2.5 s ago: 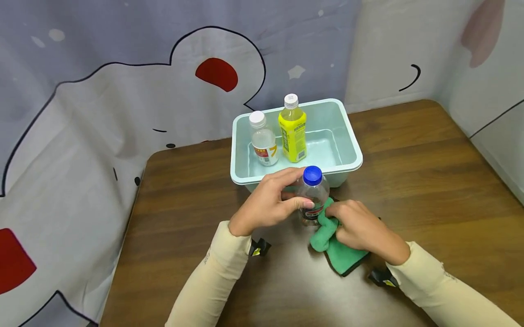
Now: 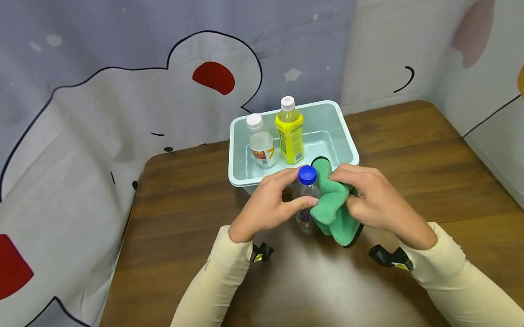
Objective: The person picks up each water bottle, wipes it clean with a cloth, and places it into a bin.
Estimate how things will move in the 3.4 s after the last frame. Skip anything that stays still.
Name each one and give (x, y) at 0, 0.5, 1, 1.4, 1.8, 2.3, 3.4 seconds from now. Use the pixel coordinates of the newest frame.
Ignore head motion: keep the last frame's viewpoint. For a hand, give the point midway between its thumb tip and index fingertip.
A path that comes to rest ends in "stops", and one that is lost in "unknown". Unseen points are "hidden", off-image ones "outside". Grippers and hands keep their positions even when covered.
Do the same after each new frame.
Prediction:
clear bottle with blue cap: (307, 197) (310, 199) (307, 199) (308, 198) (303, 195) (300, 185) (303, 152)
green cloth with black trim: (334, 205) (339, 234) (338, 211) (335, 228) (337, 227) (344, 224) (347, 223)
left hand: (313, 187) (308, 192) (313, 192) (311, 193) (305, 191) (302, 181) (306, 148)
right hand: (336, 191) (334, 213) (336, 197) (330, 207) (335, 207) (349, 209) (357, 208)

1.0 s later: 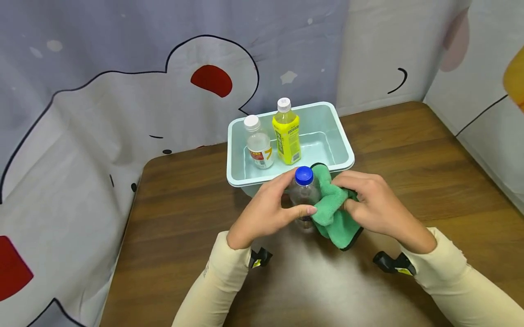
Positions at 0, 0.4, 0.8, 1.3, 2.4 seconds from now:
clear bottle with blue cap: (304, 197) (304, 196) (300, 194) (297, 183) (298, 150)
green cloth with black trim: (334, 209) (332, 226) (334, 225) (340, 222) (343, 220)
left hand: (310, 190) (307, 192) (301, 190) (298, 179) (301, 146)
right hand: (332, 195) (326, 206) (331, 205) (345, 207) (353, 206)

